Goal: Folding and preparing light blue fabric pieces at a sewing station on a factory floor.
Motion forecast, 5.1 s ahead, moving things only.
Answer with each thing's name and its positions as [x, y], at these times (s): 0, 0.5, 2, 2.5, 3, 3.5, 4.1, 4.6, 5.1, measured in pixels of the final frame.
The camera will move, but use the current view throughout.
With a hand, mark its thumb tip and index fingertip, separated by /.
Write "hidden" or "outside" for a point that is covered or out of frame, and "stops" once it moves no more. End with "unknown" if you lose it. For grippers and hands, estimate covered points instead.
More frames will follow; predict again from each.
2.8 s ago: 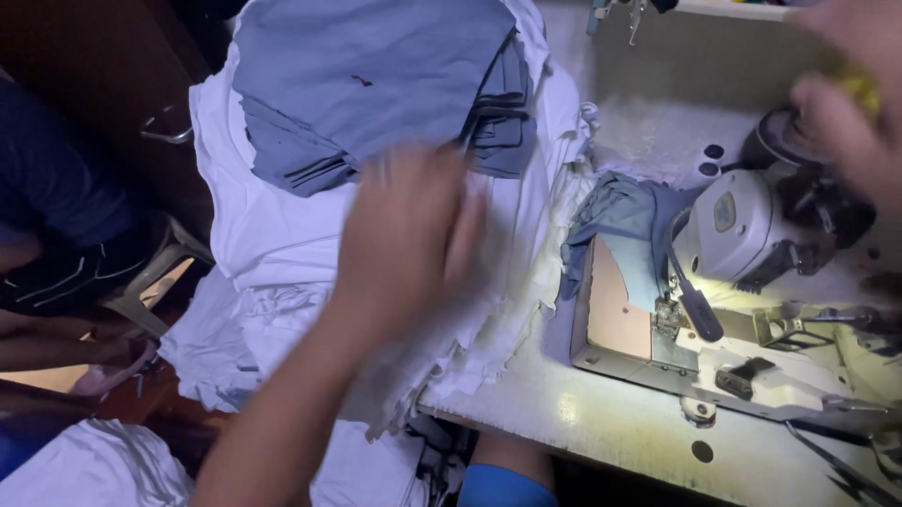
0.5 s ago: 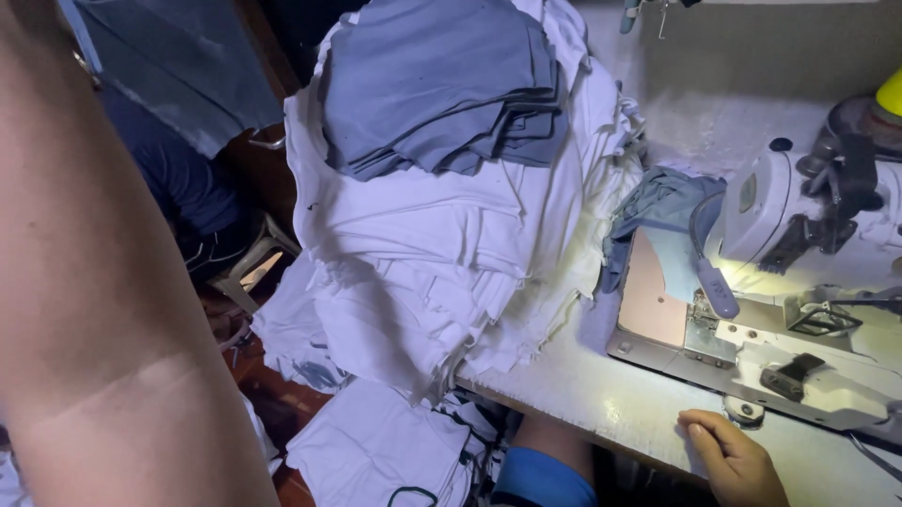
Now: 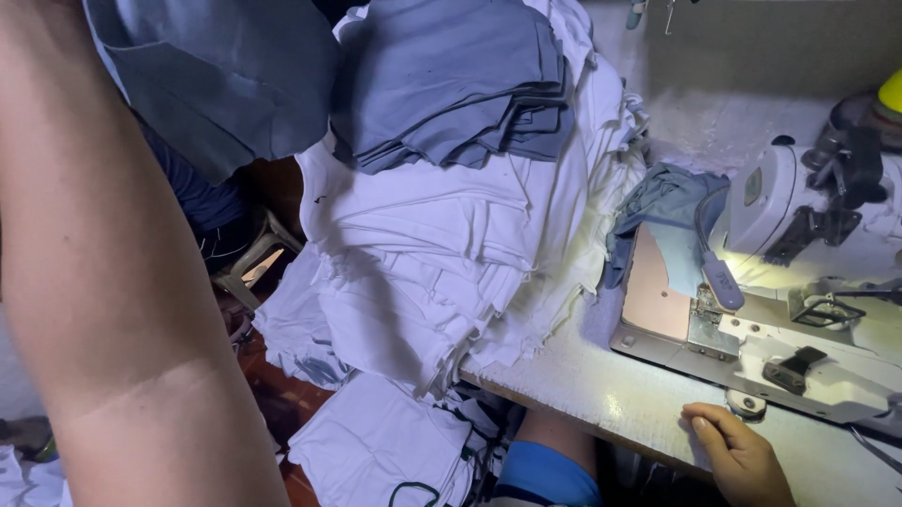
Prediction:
stack of light blue fabric pieces: hidden [487, 275] [718, 432] [707, 414] [713, 388] [756, 388] stops
light blue fabric piece: hidden hidden hidden hidden hidden [716, 402] [729, 413] [751, 420] [707, 458]
right hand: [700, 423]/[683, 411] [676, 443]/[659, 411] [813, 454]/[825, 458] [826, 447]/[850, 440] [652, 395]/[648, 393] [667, 389]/[659, 388] [633, 387]/[633, 375] [655, 408]/[666, 386] [851, 492]/[809, 452]

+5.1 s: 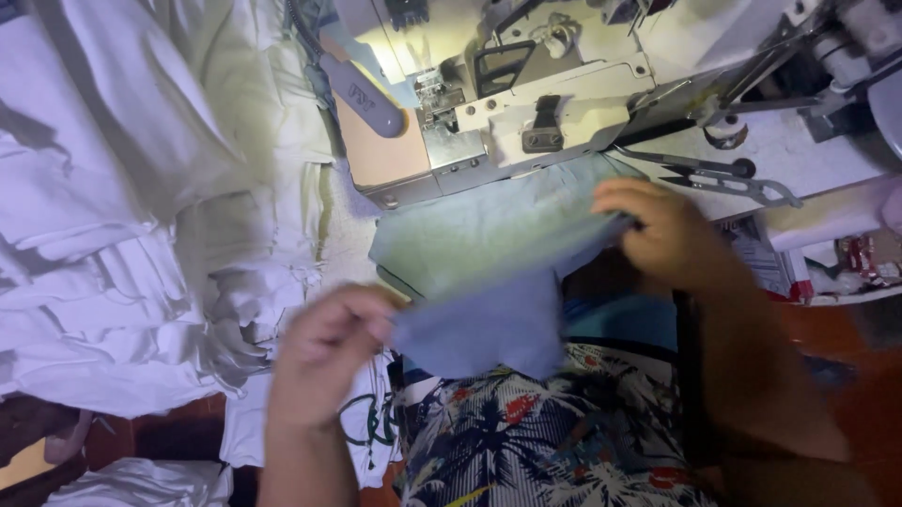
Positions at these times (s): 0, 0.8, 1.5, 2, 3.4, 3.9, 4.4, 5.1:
light blue fabric piece: [500, 303] [517, 219] [495, 216] [495, 216] [404, 265] [464, 239] [476, 220] [473, 218]
left hand: [386, 324]/[397, 323] [415, 275]/[417, 282] [395, 266]/[391, 276] [398, 256]/[392, 265] [375, 136]/[377, 148] [449, 165]/[443, 151] [509, 183]/[467, 147] [497, 157]/[449, 124]
right hand: [634, 230]/[593, 212] [638, 232]/[619, 215] [521, 250]/[522, 245] [522, 235]/[524, 235] [439, 294]/[430, 300] [484, 271]/[478, 278] [504, 272]/[489, 270] [492, 248]/[483, 256]

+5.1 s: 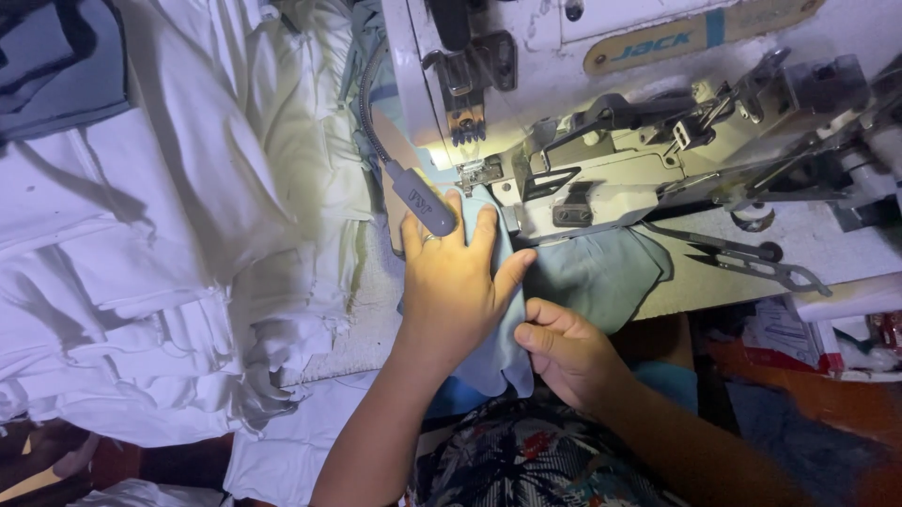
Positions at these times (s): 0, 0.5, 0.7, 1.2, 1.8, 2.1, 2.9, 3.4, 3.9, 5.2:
light blue fabric piece: [503, 303] [502, 299] [503, 298] [507, 288] [513, 280] [511, 279] [506, 285] [496, 291] [476, 291] [463, 274]
left hand: [530, 252]/[485, 215] [527, 254]/[484, 211] [525, 250]/[479, 209] [533, 257]/[476, 210] [546, 256]/[482, 208] [540, 252]/[475, 203] [530, 249]/[481, 196] [526, 254]/[478, 201] [449, 236]/[442, 211] [470, 361]/[473, 325]
right hand: [519, 331]/[510, 337] [520, 329]/[511, 332] [518, 324]/[504, 326] [529, 325]/[519, 328] [542, 322]/[530, 324] [541, 321]/[531, 327] [532, 319]/[523, 322] [524, 325]/[516, 326] [515, 358]/[508, 355] [513, 366]/[527, 381]

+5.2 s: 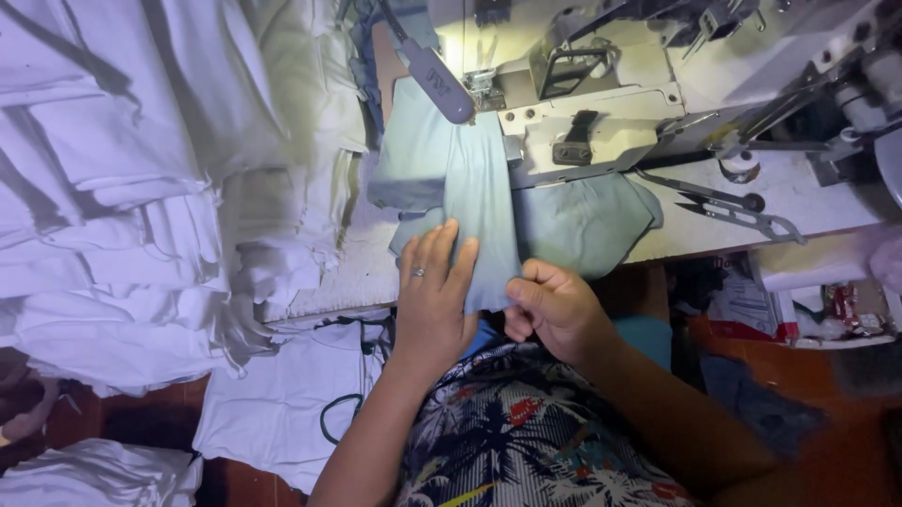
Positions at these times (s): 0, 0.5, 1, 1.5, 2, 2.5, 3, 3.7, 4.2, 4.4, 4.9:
light blue fabric piece: [465, 190] [461, 193] [463, 194] [453, 177] [461, 196] [438, 139] [410, 74] [391, 37] [387, 71] stops
left hand: [469, 277]/[475, 239] [498, 301]/[492, 272] [490, 311]/[497, 295] [494, 287]/[470, 237] [445, 158]/[414, 146] [408, 90]/[382, 78] [451, 128]/[428, 103] [438, 87]/[413, 58] [350, 179]/[354, 187] [394, 231]/[392, 231] [353, 239]/[365, 230]
right hand: [510, 287]/[523, 302] [514, 300]/[516, 321] [505, 302]/[509, 315] [471, 321]/[467, 313] [512, 307]/[489, 298] [493, 203]/[470, 195] [477, 163]/[475, 162] [465, 236]/[462, 214] [441, 270]/[436, 265] [532, 236]/[527, 230] [442, 274]/[438, 264]

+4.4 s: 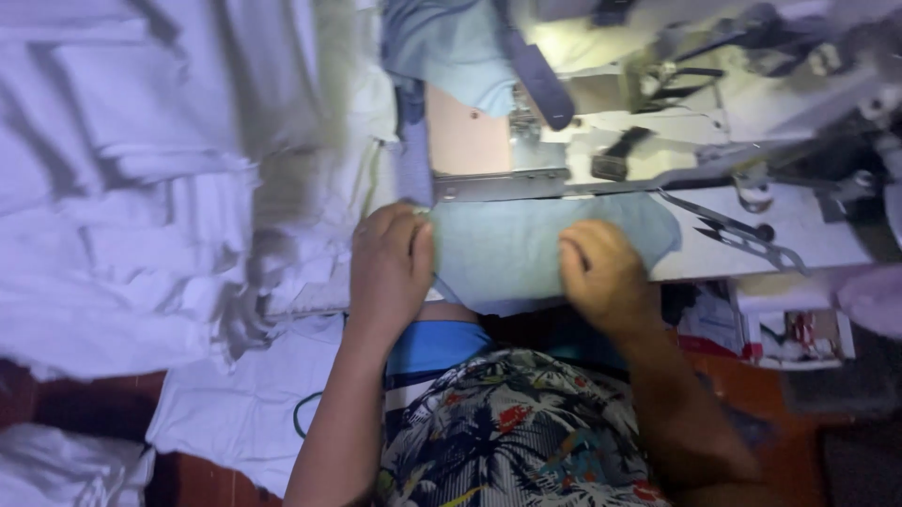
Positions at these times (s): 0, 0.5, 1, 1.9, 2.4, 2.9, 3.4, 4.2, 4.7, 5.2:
light blue fabric piece: hidden [554, 245] [550, 255] [561, 250] [544, 254] [556, 257] [572, 252] [730, 297] [674, 330] [589, 268]
left hand: [430, 227]/[424, 227] [386, 232]/[397, 223] [411, 249]/[418, 248] [434, 233]/[434, 229] [445, 215]/[442, 219] [463, 230]/[465, 228] [520, 296]/[519, 292] [645, 343]/[645, 283] [610, 376]/[605, 381] [439, 269]/[440, 274]
right hand: [565, 244]/[561, 238] [474, 277]/[471, 266] [460, 244]/[454, 248] [469, 240]/[459, 240] [603, 240]/[607, 223] [620, 239]/[629, 224] [623, 244]/[630, 222] [763, 300]/[746, 271] [748, 267]/[698, 227] [730, 215]/[712, 203]

